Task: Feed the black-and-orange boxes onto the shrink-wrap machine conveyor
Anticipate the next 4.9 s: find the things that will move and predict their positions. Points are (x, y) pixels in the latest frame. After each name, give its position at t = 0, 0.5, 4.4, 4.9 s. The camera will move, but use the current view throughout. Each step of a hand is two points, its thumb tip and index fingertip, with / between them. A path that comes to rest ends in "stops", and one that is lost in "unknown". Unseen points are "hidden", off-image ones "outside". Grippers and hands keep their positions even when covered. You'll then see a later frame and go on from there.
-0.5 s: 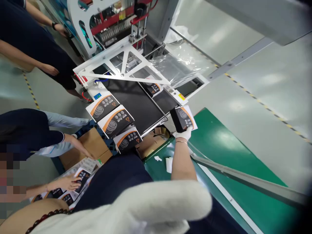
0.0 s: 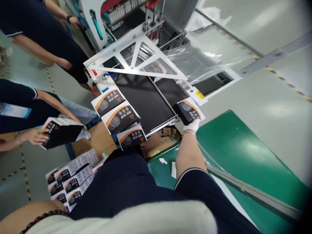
black-and-orange box: (186, 110) (175, 99) hidden hidden
black-and-orange box: hidden hidden (187, 111) (178, 95)

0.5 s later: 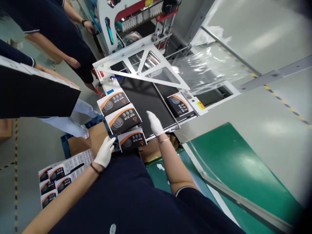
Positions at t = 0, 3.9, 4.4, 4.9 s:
black-and-orange box: hidden (188, 119) (183, 102) (183, 102)
black-and-orange box: hidden (113, 124) (115, 122) (154, 127)
right hand: (150, 112)/(148, 111) (203, 124)/(198, 121) (140, 110)/(135, 106) (188, 116)/(180, 106)

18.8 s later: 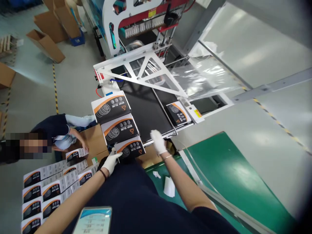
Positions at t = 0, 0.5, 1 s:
black-and-orange box: (130, 149) (144, 154) (195, 127)
left hand: (124, 151)/(121, 147) (136, 164)/(128, 147) (134, 165)/(130, 152)
right hand: (153, 133)/(151, 132) (153, 145)/(150, 136) (208, 134)/(197, 129)

